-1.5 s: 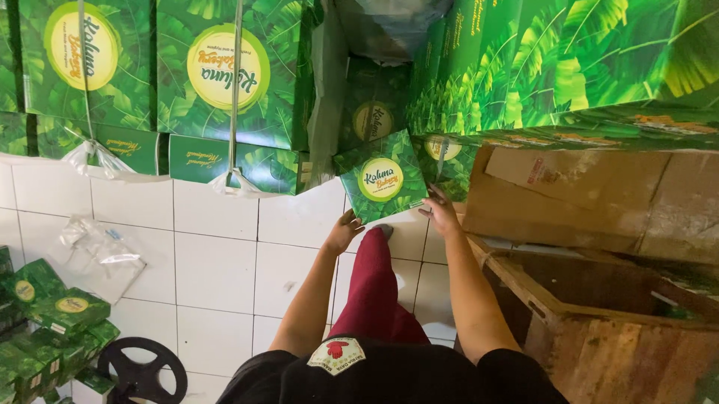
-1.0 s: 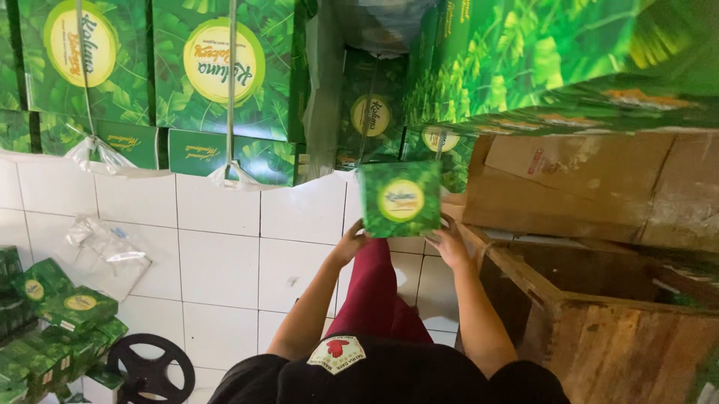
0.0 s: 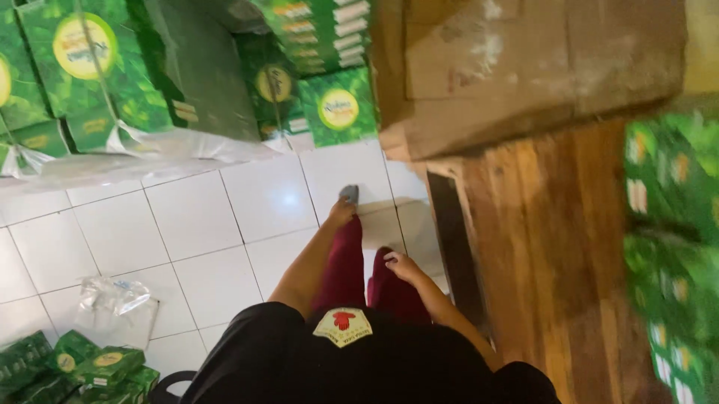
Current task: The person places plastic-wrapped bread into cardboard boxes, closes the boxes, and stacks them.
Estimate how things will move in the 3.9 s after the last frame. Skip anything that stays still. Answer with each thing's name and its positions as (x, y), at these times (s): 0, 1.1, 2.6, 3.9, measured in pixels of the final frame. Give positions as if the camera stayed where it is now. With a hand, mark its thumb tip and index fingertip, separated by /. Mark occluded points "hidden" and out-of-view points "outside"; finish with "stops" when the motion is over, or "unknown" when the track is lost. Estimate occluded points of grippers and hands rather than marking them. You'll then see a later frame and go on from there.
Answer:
green Kaluna Bakery box: (672, 168) (672, 168) (618, 259) (588, 277)
left hand: (358, 215)/(357, 202) (628, 64)/(607, 42) (598, 288)/(644, 260) (710, 283)/(713, 266)
right hand: (386, 264)/(384, 258) (718, 177)/(712, 176) (610, 288)/(627, 294) (649, 314)/(636, 289)

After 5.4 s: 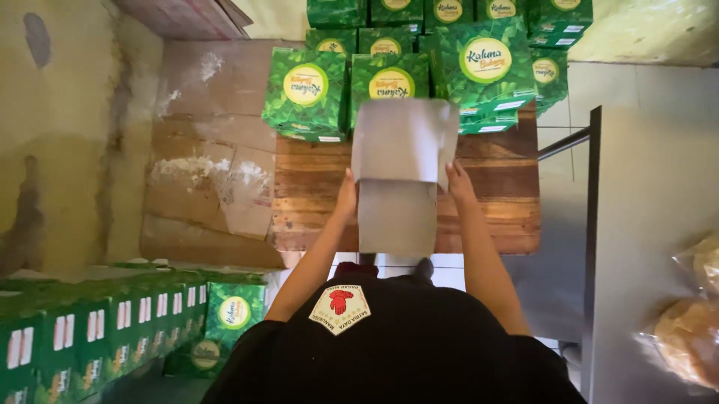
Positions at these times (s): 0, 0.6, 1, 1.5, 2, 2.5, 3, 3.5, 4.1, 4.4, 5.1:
green Kaluna Bakery box: (400, 185) (392, 186) (392, 186) (392, 186) (392, 186) (392, 186) (392, 186) (392, 186) (392, 186) (392, 186) (389, 207)
plastic-wrapped round bread: (690, 340) (690, 340) (690, 340) (716, 377) (670, 370) (615, 342) (520, 250) (392, 254) (383, 234) (383, 235) (379, 244)
left hand: (348, 166)/(354, 166) (311, 216)/(308, 212) (428, 202)/(432, 194) (636, 286)/(649, 283) (647, 347)/(650, 333) (622, 317)/(605, 298) (511, 248)/(491, 228) (369, 263)/(356, 248) (362, 245)/(354, 228) (372, 262)/(365, 238) (356, 208)/(352, 190)
right hand: (444, 163)/(446, 162) (431, 242)/(442, 236) (515, 295)/(510, 290) outside outside (650, 384)/(638, 378) (547, 278)/(548, 269) (423, 268)/(426, 251) (405, 254)/(413, 247) (392, 262)/(410, 238) (430, 209)/(449, 202)

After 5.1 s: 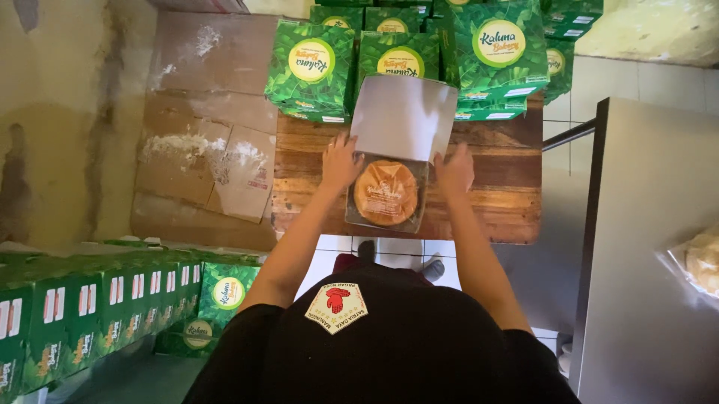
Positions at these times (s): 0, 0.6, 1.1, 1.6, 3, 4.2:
green Kaluna Bakery box: (395, 155) (384, 198) (383, 199) (386, 193) (314, 285) (161, 356)
left hand: (361, 156)/(357, 137) (333, 200)/(334, 193) (366, 204)/(345, 182) (368, 204)/(345, 182) (302, 316)/(297, 309) (201, 377)/(215, 377)
right hand: (438, 157)/(458, 149) (428, 204)/(431, 197) (403, 210)/(424, 191) (404, 208)/(425, 188) (353, 293)/(364, 267) (217, 328)/(226, 309)

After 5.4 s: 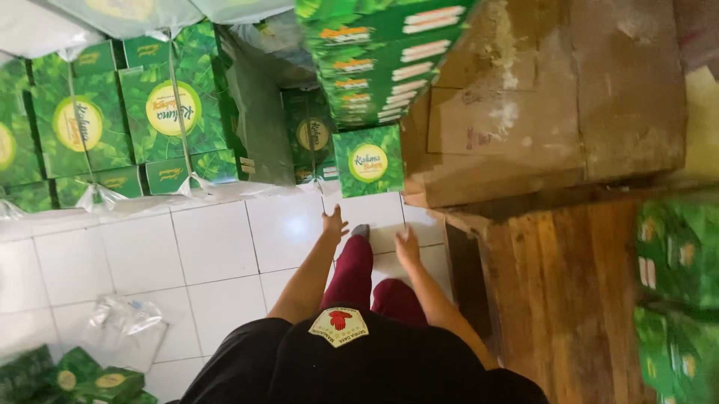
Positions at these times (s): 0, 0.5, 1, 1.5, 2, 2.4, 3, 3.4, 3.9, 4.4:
green Kaluna Bakery box: (677, 252) (677, 252) (677, 252) (677, 252) outside outside outside outside (709, 298) outside
left hand: (336, 201)/(325, 212) (360, 229)/(354, 216) (464, 200)/(454, 183) (609, 195)/(583, 188) (671, 229)/(628, 223) (670, 212)/(639, 203) (641, 195)/(614, 183) (590, 173)/(581, 151) (576, 202)/(598, 169) (558, 294)/(573, 277)
right hand: (394, 233)/(405, 225) (398, 308)/(401, 300) (517, 365)/(520, 357) (573, 380)/(574, 371) (564, 337)/(567, 326) (700, 297)/(706, 298) outside (684, 250)/(685, 259) (651, 312)/(672, 304) (618, 396)/(605, 369)

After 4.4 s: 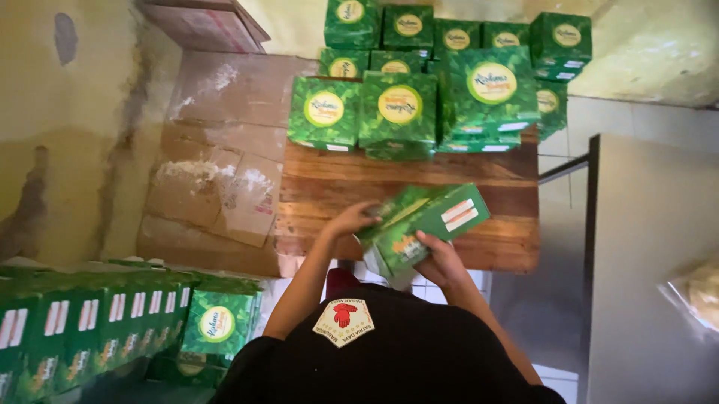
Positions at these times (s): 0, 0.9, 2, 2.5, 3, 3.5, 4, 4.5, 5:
green Kaluna Bakery box: (425, 224) (466, 242) (417, 174) (384, 165) stops
plastic-wrapped round bread: (703, 301) (703, 301) (703, 301) (703, 301) (703, 301) (703, 301) outside (664, 403) outside
left hand: (380, 223)/(380, 207) (419, 234)/(420, 229) (366, 174)/(362, 176) (339, 199)/(336, 192) (455, 194)/(458, 189) (485, 223)/(488, 216) (516, 250)/(522, 244) (552, 318)/(559, 308) (612, 359)/(606, 332)
right hand: (425, 230)/(412, 227) (540, 237)/(570, 234) (451, 191)/(467, 177) (459, 250)/(474, 241) (595, 289)/(593, 286) (645, 272)/(636, 265) (584, 329)/(574, 327) outside outside

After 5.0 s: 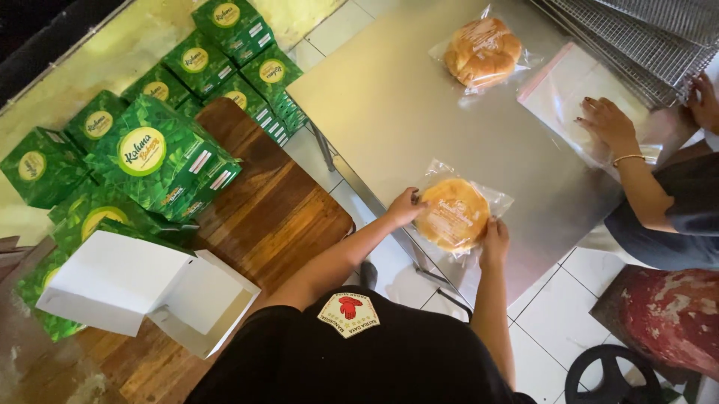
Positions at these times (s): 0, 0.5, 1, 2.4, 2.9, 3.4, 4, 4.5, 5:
green Kaluna Bakery box: (155, 294) (155, 294) (155, 294) (155, 294) (194, 315) (233, 320) (219, 320) (233, 302) (222, 350)
plastic-wrapped round bread: (453, 213) (422, 224) (301, 263) (190, 338) (200, 333) hidden hidden hidden hidden
left hand: (430, 205)/(417, 190) (406, 209)/(396, 208) (275, 264)/(287, 256) (166, 359)/(148, 353) (170, 368)/(150, 358) (194, 370)/(193, 362) (207, 342)/(182, 351) (225, 332)/(221, 343) (220, 386)/(220, 394)
right hand: (492, 217)/(496, 217) (460, 220)/(462, 216) (343, 238)/(335, 233) (214, 291)/(227, 269) (220, 279)/(221, 268) (255, 285)/(260, 279) (233, 309)/(238, 280) (255, 294)/(259, 273) (239, 339)/(241, 319)

